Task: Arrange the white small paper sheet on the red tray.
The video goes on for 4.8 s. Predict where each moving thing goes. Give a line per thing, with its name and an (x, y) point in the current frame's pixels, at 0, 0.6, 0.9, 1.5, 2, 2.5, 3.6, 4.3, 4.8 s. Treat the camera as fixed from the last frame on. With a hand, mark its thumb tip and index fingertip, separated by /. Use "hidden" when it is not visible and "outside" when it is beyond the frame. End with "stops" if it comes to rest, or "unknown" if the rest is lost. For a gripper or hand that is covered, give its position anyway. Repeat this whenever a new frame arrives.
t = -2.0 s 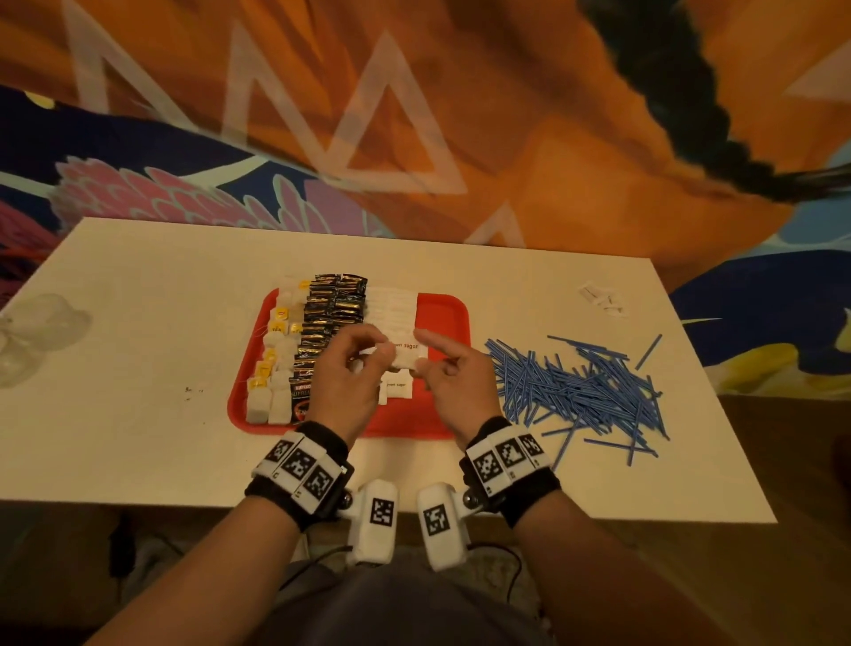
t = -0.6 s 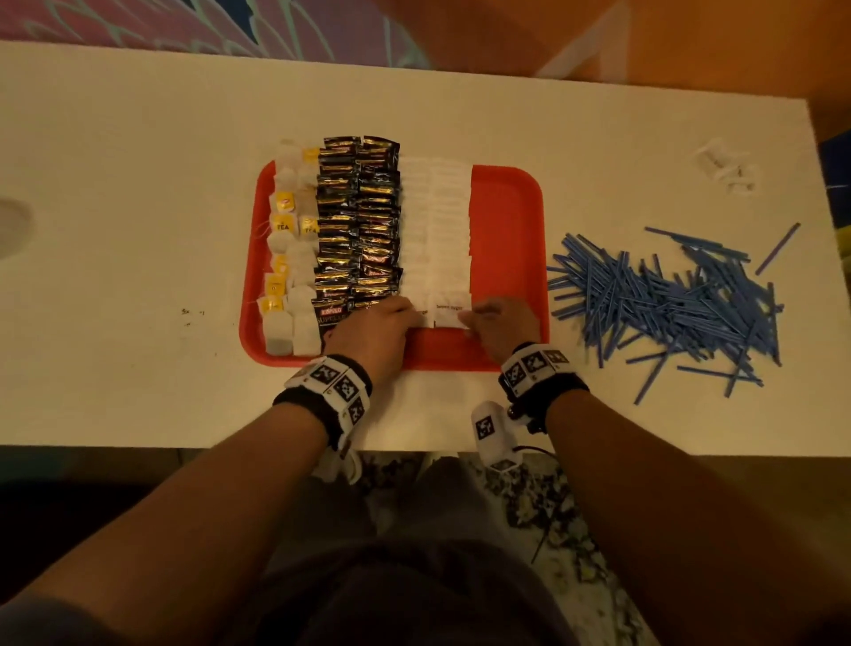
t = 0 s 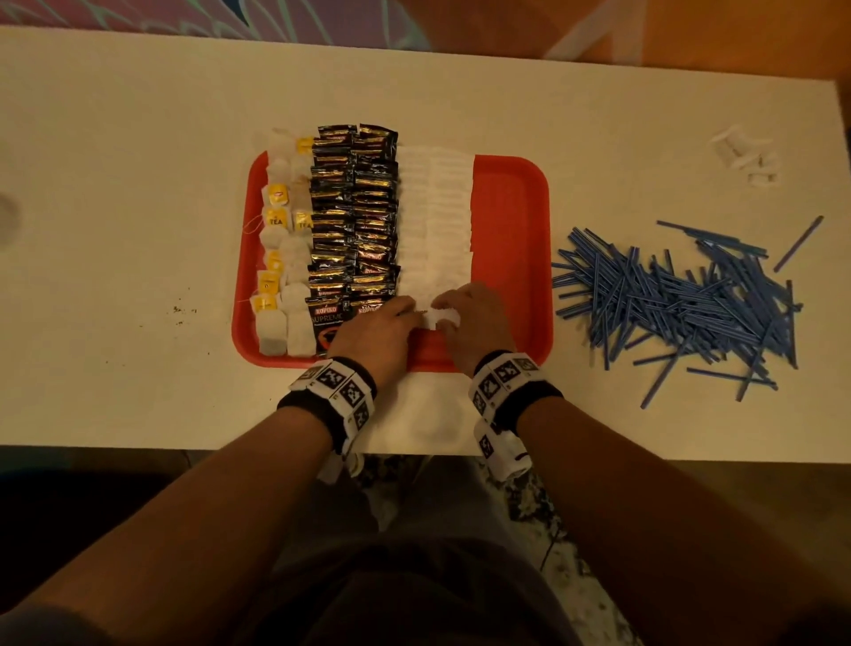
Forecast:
white paper packet: (444, 316) hidden hidden hidden hidden (455, 332) hidden hidden hidden
white paper packet: hidden (412, 338) (448, 339) (425, 357) (424, 366) (432, 372) (422, 321) (418, 323) (450, 311)
left hand: (409, 328)/(426, 316) (385, 253)/(416, 261) (449, 301)/(454, 306) (419, 353)/(409, 346) (404, 368)/(407, 369) (402, 382)/(398, 339) (372, 370)/(405, 344) (384, 364)/(414, 329) (426, 353)/(437, 332)
right hand: (445, 317)/(435, 304) (420, 321)/(424, 326) (451, 328)/(449, 336) (423, 371)/(446, 347) (434, 370)/(429, 334) (440, 382)/(443, 374) (428, 324)/(439, 323) (431, 316)/(427, 310) (478, 325)/(477, 321)

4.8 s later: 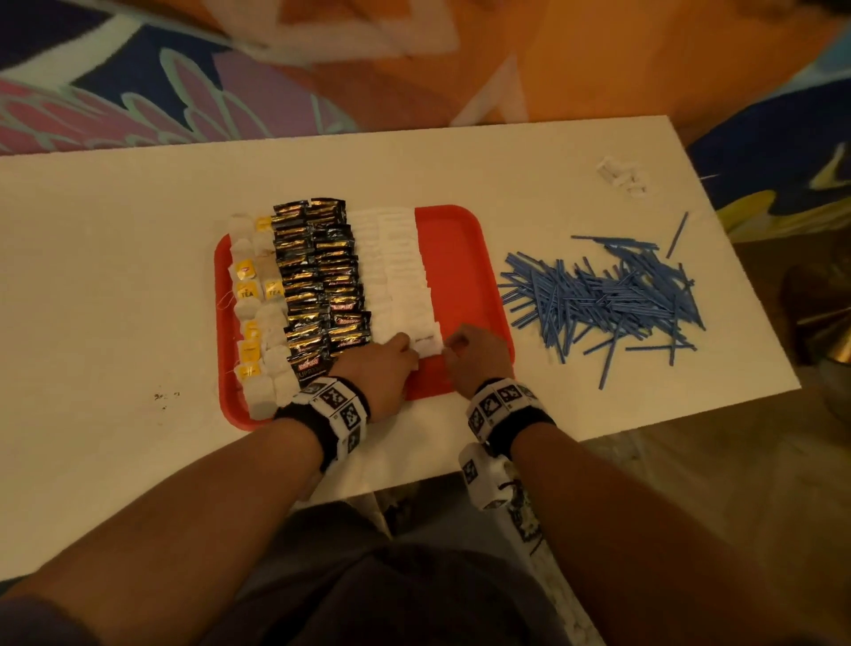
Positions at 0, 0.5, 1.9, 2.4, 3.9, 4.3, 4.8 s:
bunch of white paper packets: (622, 176) (622, 176) (623, 241) (504, 275) (442, 338) (395, 366) (347, 395)
white paper packet: hidden hidden hidden hidden (477, 328) (460, 341) (435, 346)
left hand: (410, 382)/(415, 361) (588, 274)/(584, 266) (626, 219)/(635, 226) (523, 246)/(514, 252) (439, 305)/(445, 316) (423, 321)/(429, 332) (333, 360)/(342, 365)
right hand: (449, 347)/(448, 345) (614, 311)/(608, 317) (656, 245)/(659, 243) (519, 272)/(525, 268) (482, 315)/(474, 316) (475, 345)/(473, 343) (443, 350)/(447, 346)

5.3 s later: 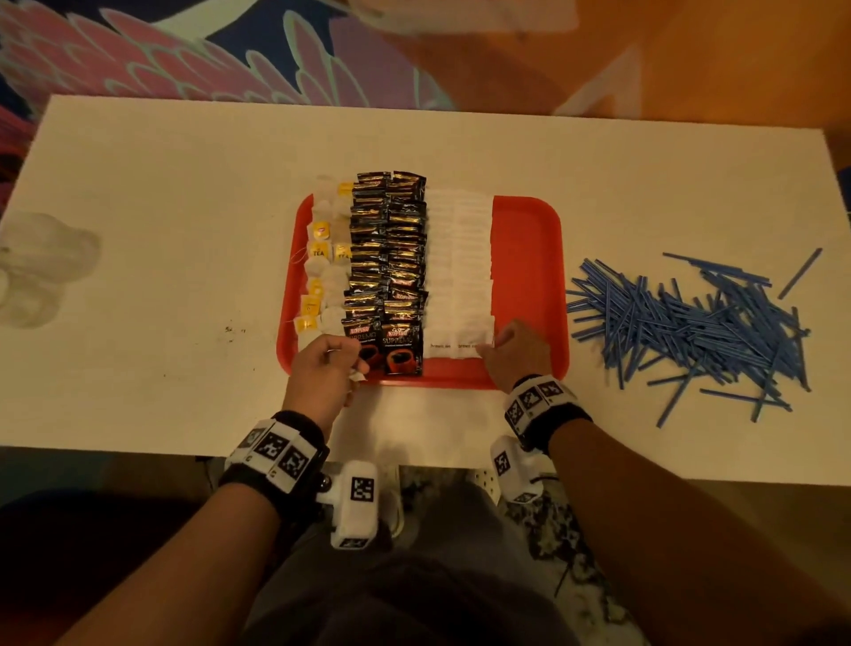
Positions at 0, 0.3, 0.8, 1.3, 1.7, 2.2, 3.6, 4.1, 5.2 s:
bunch of white paper packets: (356, 374) (360, 376) (396, 370) (494, 331) hidden hidden (315, 370) (315, 390) hidden
white paper packet: hidden hidden hidden hidden (535, 317) (503, 312) (442, 352) (437, 353) hidden
left hand: (353, 342)/(357, 349) (355, 345)/(361, 351) (369, 312)/(401, 337) (489, 286)/(491, 316) (513, 298)/(517, 303) (485, 293)/(491, 302) (309, 345)/(319, 348) (312, 354)/(323, 355) (488, 334)/(493, 333)
right hand: (481, 344)/(496, 343) (466, 343)/(456, 331) (462, 337)/(466, 325) (497, 311)/(513, 316) (550, 293)/(563, 294) (518, 320)/(530, 314) (448, 356)/(461, 358) (438, 356)/(429, 339) (493, 352)/(501, 338)

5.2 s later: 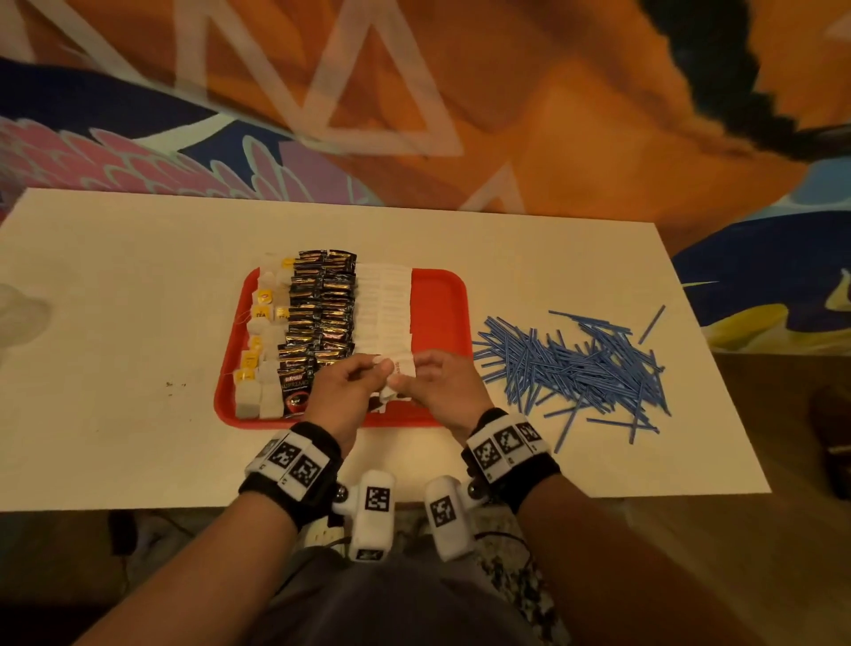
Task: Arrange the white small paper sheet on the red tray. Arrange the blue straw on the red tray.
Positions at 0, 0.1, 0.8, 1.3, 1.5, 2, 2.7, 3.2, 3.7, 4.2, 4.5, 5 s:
white paper packet: (396, 376) (402, 374) (403, 378) (405, 400) (396, 392) stops
pile of blue straws: (574, 368) (574, 368) (574, 368) (574, 368) (574, 368) (574, 368) (574, 368) (574, 368) (587, 368) (595, 373) (595, 369) (603, 368)
left hand: (390, 365)/(393, 365) (390, 361)/(393, 360) (390, 379)/(404, 360) (338, 407)/(346, 382) (309, 418)/(318, 393) (280, 416)/(289, 392) (273, 398)/(283, 378) (372, 380)/(379, 367) (517, 389)/(543, 347) (548, 381)/(570, 346) (537, 381)/(565, 346) (553, 371)/(554, 358)
right hand: (392, 378)/(402, 369) (395, 383)/(405, 375) (411, 364)/(414, 366) (412, 394)/(422, 391) (399, 387)/(410, 386) (398, 394)/(408, 395) (387, 401)/(384, 385) (461, 429)/(469, 416) (568, 436)/(574, 427) (604, 402)/(605, 392) (604, 394)/(606, 384) (605, 394)/(606, 385)

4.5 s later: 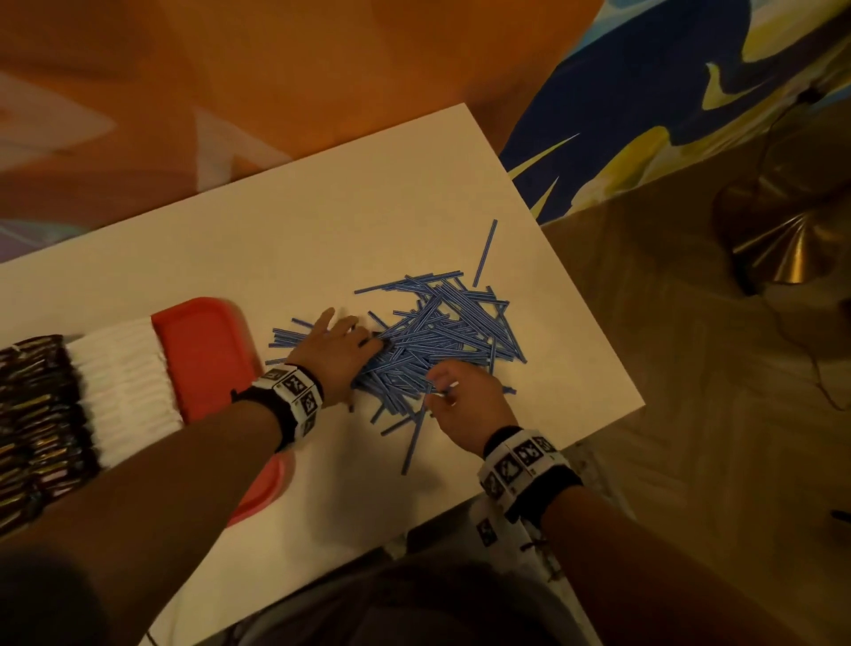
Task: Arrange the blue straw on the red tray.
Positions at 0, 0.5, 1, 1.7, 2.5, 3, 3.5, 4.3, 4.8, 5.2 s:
pile of blue straws: (432, 340) (439, 337) (436, 340) (432, 335) (438, 330) (431, 323) (424, 330) (447, 322) stops
handful of blue straws: hidden hidden hidden hidden hidden hidden hidden (314, 357) (188, 431) (55, 553)
left hand: (358, 397)/(382, 333) (371, 377)/(376, 353) (350, 397)/(365, 347) (335, 379)/(364, 352) (397, 373)/(396, 354) (385, 370)/(373, 367) (365, 346)/(349, 353) (319, 309)/(332, 342) (163, 395)/(169, 419) (17, 517)/(21, 544)
right hand: (424, 394)/(426, 378) (427, 392)/(428, 377) (416, 390)/(418, 378) (420, 379)/(418, 368) (417, 399)/(420, 338) (404, 358)/(399, 349) (400, 325)/(420, 334) (328, 387)/(326, 355) (252, 450)/(225, 440) (220, 425)/(199, 435)

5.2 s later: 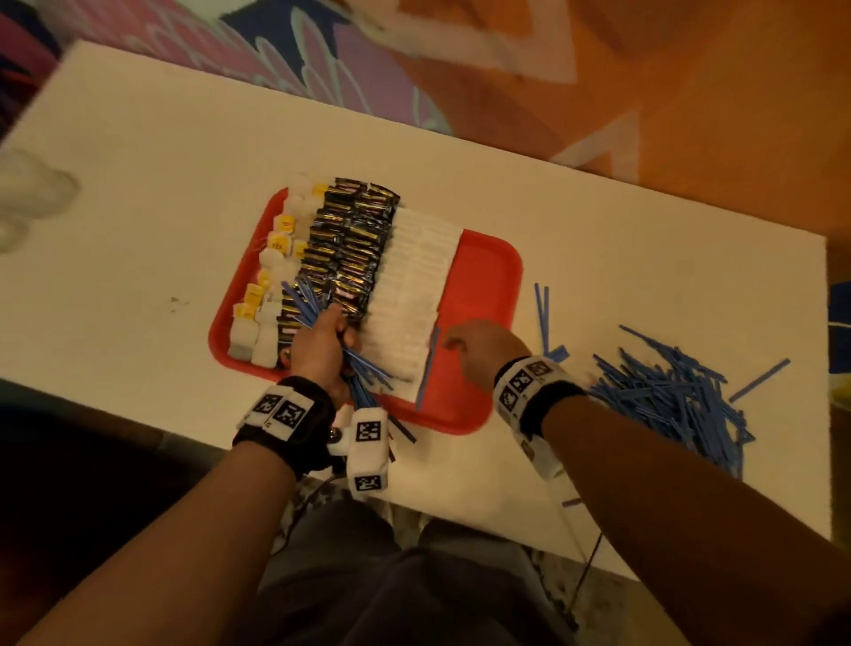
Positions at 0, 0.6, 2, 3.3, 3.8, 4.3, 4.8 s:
handful of blue straws: (340, 353) (305, 352) (416, 283) hidden hidden hidden hidden
left hand: (333, 308)/(336, 331) (299, 306)/(300, 327) (438, 207)/(429, 269) unknown
right hand: (466, 348)/(440, 341) (451, 358)/(445, 352) (456, 309)/(437, 283) unknown

